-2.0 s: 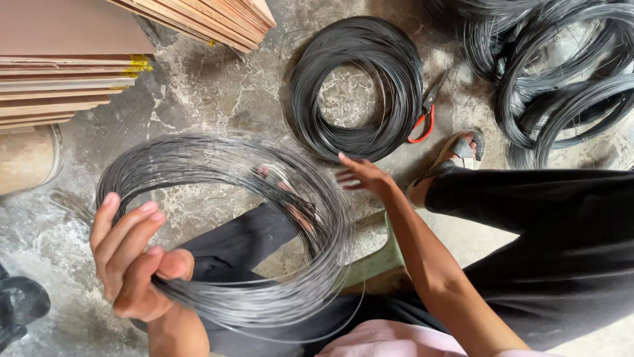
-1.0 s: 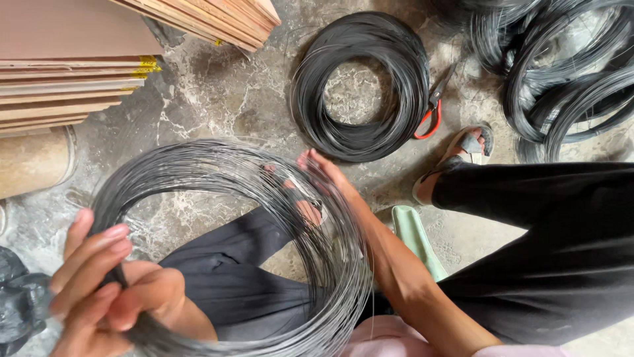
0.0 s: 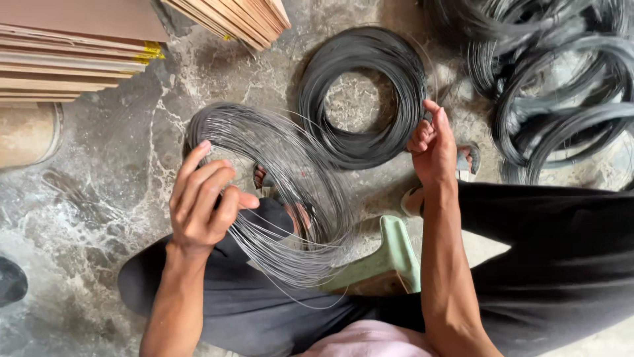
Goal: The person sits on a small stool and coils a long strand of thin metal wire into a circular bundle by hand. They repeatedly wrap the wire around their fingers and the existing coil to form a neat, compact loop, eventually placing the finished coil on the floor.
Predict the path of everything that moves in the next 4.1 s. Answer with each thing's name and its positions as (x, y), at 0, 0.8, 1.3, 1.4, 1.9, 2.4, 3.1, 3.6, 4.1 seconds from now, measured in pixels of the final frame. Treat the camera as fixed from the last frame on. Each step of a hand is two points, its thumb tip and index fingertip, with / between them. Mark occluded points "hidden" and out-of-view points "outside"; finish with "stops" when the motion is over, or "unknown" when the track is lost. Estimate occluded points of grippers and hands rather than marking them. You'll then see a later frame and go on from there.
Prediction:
loose coil of thin silver-gray wire: (269, 193) (270, 179) (260, 166) (263, 166) (228, 186) (260, 183) (244, 177) (275, 180) (273, 177)
left hand: (261, 194)/(237, 188) (260, 158)/(246, 148) (251, 165)/(237, 155) (251, 167)/(238, 157) (211, 196)/(184, 185) (246, 165)/(238, 158) (235, 179)/(214, 166) (263, 172)/(263, 156) (267, 177)/(257, 164)
right hand: (441, 109)/(426, 103) (317, 211)/(300, 207) (356, 123)/(407, 101) (345, 126)/(356, 114) (404, 104)/(397, 90) (286, 220)/(274, 211) (371, 112)/(371, 115) (352, 146)/(344, 142) (356, 124)/(411, 95)

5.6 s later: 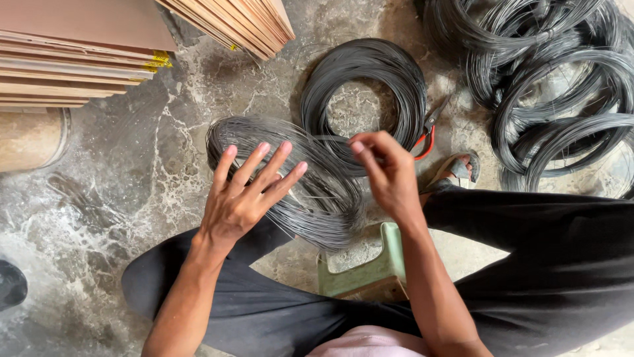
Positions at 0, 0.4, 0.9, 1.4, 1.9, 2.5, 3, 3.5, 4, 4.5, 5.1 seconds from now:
loose coil of thin silver-gray wire: (285, 182) (288, 196) (274, 195) (277, 185) (265, 184) (284, 196) (284, 181) (277, 187) (286, 190) (273, 178) (273, 184)
left hand: (280, 175)/(306, 162) (273, 194)/(290, 192) (273, 201)/(274, 189) (265, 177)/(259, 169) (267, 184)/(260, 171) (286, 195)/(277, 180) (284, 178)/(281, 169) (281, 186)/(264, 182) (287, 181)/(280, 179) (279, 168)/(265, 168) (269, 182)/(253, 176)
right hand: (355, 146)/(349, 141) (383, 105)/(384, 110) (443, 75)/(441, 77) (309, 213)/(301, 206) (368, 130)/(423, 105) (422, 90)/(414, 81) (305, 218)/(289, 203) (365, 137)/(399, 122) (385, 126)/(377, 116) (300, 213)/(288, 200) (385, 125)/(389, 129)

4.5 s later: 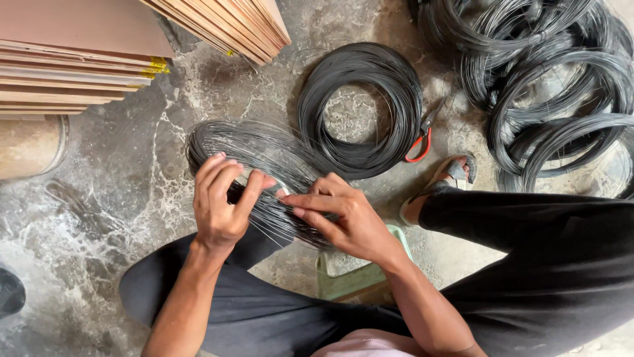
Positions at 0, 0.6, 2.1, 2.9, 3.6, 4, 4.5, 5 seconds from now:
loose coil of thin silver-gray wire: (267, 181) (267, 187) (272, 173) (267, 187) (283, 207) (287, 232) (284, 230) (295, 208)
left hand: (273, 171)/(259, 171) (263, 186)/(247, 179) (265, 163)/(259, 163) (262, 175)/(262, 177) (299, 194)/(282, 186) (291, 207)/(279, 208) (293, 208)/(302, 192) (283, 172)/(268, 146)
right hand: (294, 215)/(282, 203) (381, 127)/(385, 130) (292, 195)/(285, 185) (384, 113)/(374, 112) (323, 206)/(321, 206) (379, 131)/(374, 136) (318, 225)/(305, 216) (290, 234)/(300, 191)

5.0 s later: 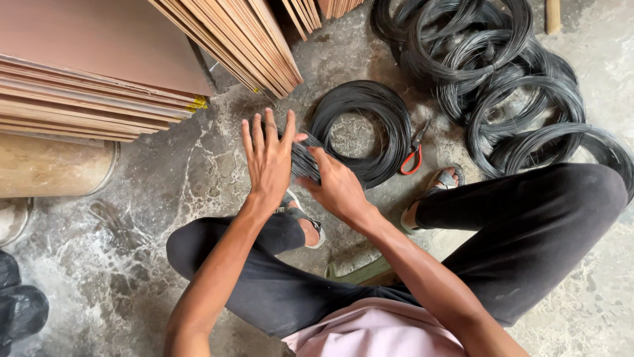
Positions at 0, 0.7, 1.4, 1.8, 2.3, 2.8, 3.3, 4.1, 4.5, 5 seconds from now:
loose coil of thin silver-gray wire: (305, 161) (321, 153) (304, 131) (292, 156) (289, 151) (293, 145) (292, 148) (294, 144) (291, 147) (297, 155)
left hand: (297, 135)/(288, 114) (290, 127)/(304, 102) (281, 84)/(270, 78) (264, 125)/(260, 121) (274, 132)/(270, 127) (274, 120)/(270, 112) (277, 129)/(272, 119) (282, 125)/(273, 119) (282, 138)/(273, 133) (290, 141)/(289, 140)
right hand: (301, 181)/(308, 149) (310, 145)/(316, 128) (376, 71)/(407, 78) (358, 108)/(353, 110) (312, 160)/(301, 156) (364, 131)/(410, 107) (394, 86)/(389, 86) (341, 163)/(331, 159) (348, 144)/(363, 132) (352, 122)/(342, 121)

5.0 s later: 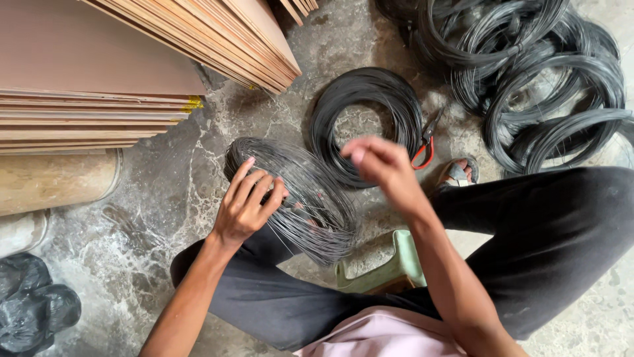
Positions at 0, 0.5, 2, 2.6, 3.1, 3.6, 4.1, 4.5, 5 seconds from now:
left hand: (283, 182)/(281, 183) (289, 179)/(275, 177) (297, 183)/(282, 181) (295, 188)/(283, 182) (291, 180)/(280, 174) (285, 189)/(270, 187) (290, 188)/(284, 180) (288, 188)/(277, 183) (281, 194)/(272, 189)
right hand: (352, 154)/(341, 151) (315, 203)/(306, 195) (317, 200)/(313, 193) (366, 132)/(358, 129) (307, 211)/(298, 203) (365, 145)/(367, 141) (328, 191)/(318, 185) (334, 195)/(326, 178) (368, 135)/(369, 137)

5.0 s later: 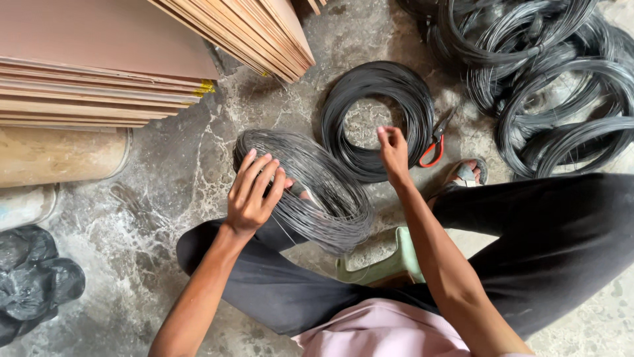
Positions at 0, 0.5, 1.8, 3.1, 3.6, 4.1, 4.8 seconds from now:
loose coil of thin silver-gray wire: (303, 189) (300, 184) (323, 201) (304, 199) (306, 188) (299, 190) (300, 205)
left hand: (292, 177)/(283, 172) (294, 169)/(285, 162) (294, 149)/(300, 135) (295, 178)/(299, 171) (294, 162)/(295, 157) (271, 175)/(287, 176) (289, 184)/(293, 176)
right hand: (379, 128)/(380, 130) (360, 155)/(349, 147) (290, 199)/(298, 176) (337, 174)/(326, 167) (315, 259)/(316, 200) (378, 146)/(416, 125) (346, 191)/(331, 187)

